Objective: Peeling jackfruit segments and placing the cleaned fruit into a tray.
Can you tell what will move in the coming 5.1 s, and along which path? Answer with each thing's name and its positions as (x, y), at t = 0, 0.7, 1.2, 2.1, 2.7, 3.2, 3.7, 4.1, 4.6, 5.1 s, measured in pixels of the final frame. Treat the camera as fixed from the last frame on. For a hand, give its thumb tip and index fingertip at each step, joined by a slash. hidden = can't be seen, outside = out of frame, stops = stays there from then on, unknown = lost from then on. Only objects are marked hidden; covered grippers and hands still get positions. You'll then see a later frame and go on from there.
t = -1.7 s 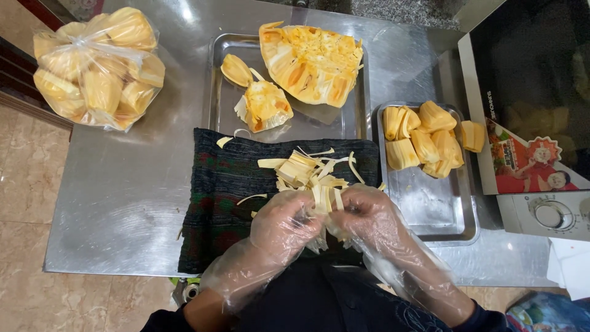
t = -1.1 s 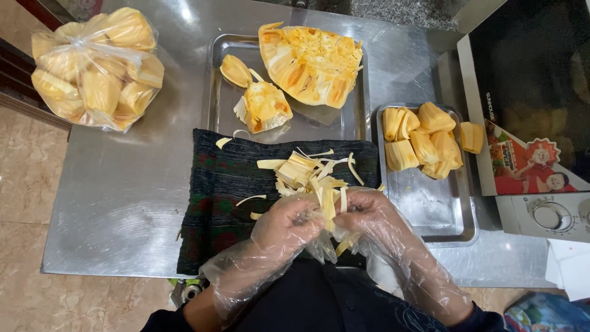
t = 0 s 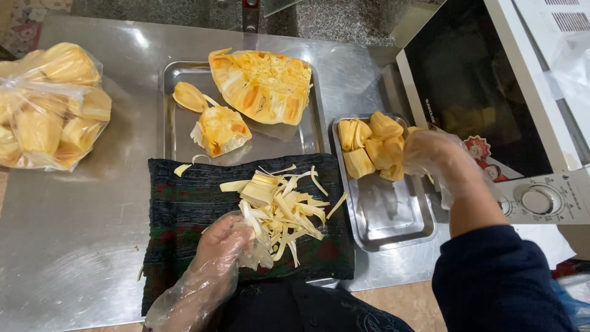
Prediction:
left hand: (251, 230)/(254, 221) (256, 232)/(262, 228) (260, 232)/(266, 226) (251, 227)/(247, 225) (245, 235)/(241, 225) (238, 234)/(237, 247) (252, 245)/(249, 228) (251, 245)/(247, 240) (259, 238)/(257, 237) (247, 226)/(257, 240)
right hand: (421, 165)/(417, 169) (397, 147)/(399, 157) (404, 145)/(411, 154) (307, 207)/(313, 204) (320, 203)/(316, 187) (290, 221)/(290, 215) (298, 212)/(298, 201) (304, 206)/(306, 197) (292, 213)/(295, 204) (300, 212)/(308, 196)

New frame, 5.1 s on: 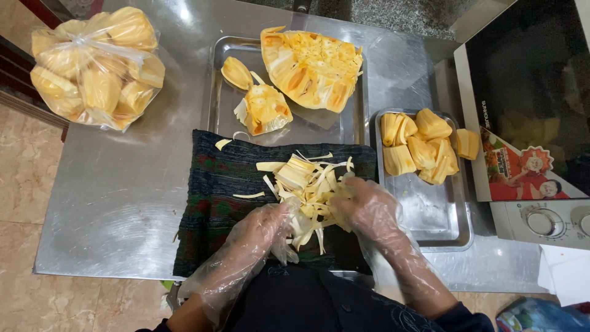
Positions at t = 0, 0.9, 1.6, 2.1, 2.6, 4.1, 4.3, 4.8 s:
pale jackfruit fibre strip: hidden hidden (358, 189) (350, 196) (308, 207) (310, 227) (244, 187) (279, 183)
left hand: (283, 206)/(289, 221) (287, 206)/(292, 210) (287, 209)/(291, 208) (303, 213)/(302, 201) (299, 199)/(300, 193) (294, 207)/(309, 237) (225, 171)/(276, 188) (245, 163)/(251, 126)
right hand: (332, 201)/(341, 186) (326, 192)/(334, 202) (365, 203)/(352, 204) (362, 208)/(344, 208) (329, 216)/(322, 215) (323, 215)/(323, 209) (349, 195)/(350, 187) (267, 243)/(273, 217)

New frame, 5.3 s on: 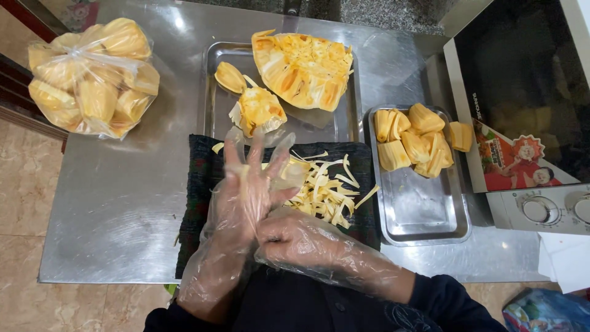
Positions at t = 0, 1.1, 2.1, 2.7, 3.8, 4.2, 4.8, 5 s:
fibrous yellow jackfruit strip: hidden hidden (337, 185) (325, 183) (328, 179) (329, 182) (325, 182) (324, 185)
left hand: (228, 170)/(227, 132) (267, 186)/(269, 177) (292, 181)/(295, 185) (323, 192)/(326, 198) (320, 190)/(317, 202) (322, 198)/(326, 193) (317, 199)/(322, 205) (312, 190)/(319, 188)
right hand: (258, 250)/(256, 250) (353, 190)/(349, 179) (364, 186)/(355, 181) (351, 176)/(344, 164) (335, 188)/(331, 182) stops

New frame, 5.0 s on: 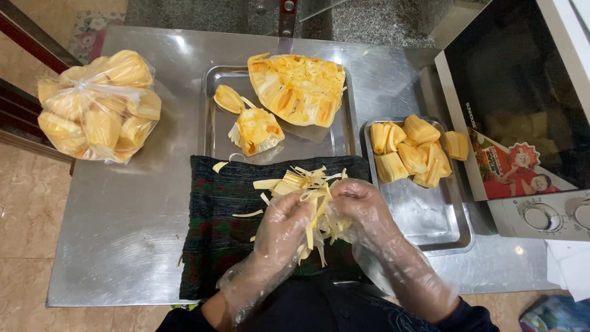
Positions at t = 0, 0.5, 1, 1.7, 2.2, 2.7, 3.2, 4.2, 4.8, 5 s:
fibrous yellow jackfruit strip: (321, 199) (421, 144) (410, 128) (411, 132) (416, 128) hidden hidden hidden hidden hidden
left hand: (308, 206)/(316, 203) (312, 219)/(315, 219) (326, 232)/(318, 232) (336, 236)/(315, 241) (337, 239)/(314, 242) (337, 238)/(312, 248) (329, 243)/(317, 237) (308, 217)/(300, 182) (314, 226)/(311, 193) (318, 225)/(316, 194)
right hand: (331, 203)/(329, 197) (425, 144)/(418, 148) (408, 133)/(409, 137) (418, 138)/(408, 138) (441, 122)/(419, 117) (437, 144)/(441, 141) (467, 114)/(453, 97) (475, 159)/(465, 125) (452, 143)/(445, 131) (448, 140)/(451, 121)

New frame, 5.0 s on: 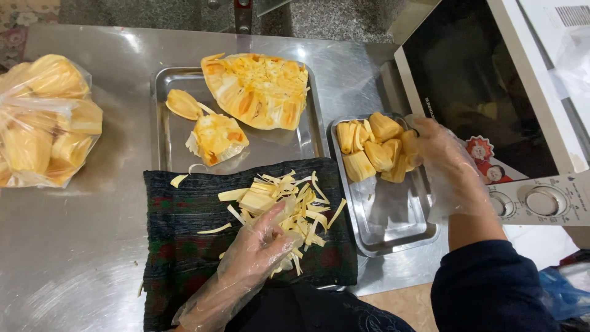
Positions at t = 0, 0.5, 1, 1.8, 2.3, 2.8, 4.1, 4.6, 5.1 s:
yellow jackfruit strip with white fibres: hidden hidden hidden hidden hidden hidden (280, 206) (274, 211) (268, 201)
curved pale jackfruit fibre: hidden hidden hidden hidden hidden hidden (303, 167) (301, 180) (313, 184)
left hand: (288, 237)/(285, 203) (265, 222)/(272, 214) (241, 234)/(244, 213) (261, 237)/(264, 235) (261, 236)/(258, 234) (237, 233)/(238, 233) (266, 216)/(277, 207) (267, 220)/(274, 213) (259, 214)/(266, 204)
right hand: (410, 140)/(412, 119) (433, 133)/(426, 113) (309, 180)/(279, 164) (313, 208)/(300, 200) (312, 178)/(293, 167) (256, 185)/(251, 179) (283, 194)/(282, 197) (279, 194)/(284, 185) (293, 204)/(296, 173)

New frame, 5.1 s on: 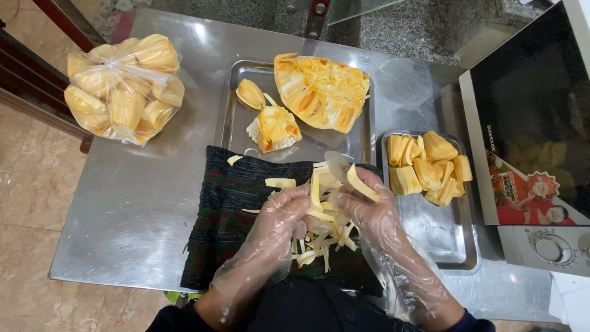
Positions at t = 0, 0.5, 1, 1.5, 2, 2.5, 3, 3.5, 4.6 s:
yellow jackfruit strip with white fibres: (316, 192) (317, 192) (320, 204) (324, 205) (305, 192) (297, 199) (292, 192) (288, 191) (280, 191)
curved pale jackfruit fibre: (361, 184) (340, 196) (347, 192) (349, 190) (341, 197) (328, 211) hidden hidden hidden
left hand: (308, 200)/(314, 194) (318, 207)/(324, 205) (317, 212)/(322, 216) (319, 214)/(316, 219) (304, 205)/(309, 201) (289, 209)/(303, 192) (288, 199)/(291, 185) (284, 200)/(286, 185) (276, 198)/(280, 182)
right hand: (339, 200)/(346, 172) (324, 210)/(324, 174) (327, 209)/(328, 172) (330, 207)/(334, 172) (334, 212)/(334, 166) (327, 219)/(328, 167) (334, 216)/(334, 208) (344, 224)/(341, 211) (451, 178)/(464, 176)

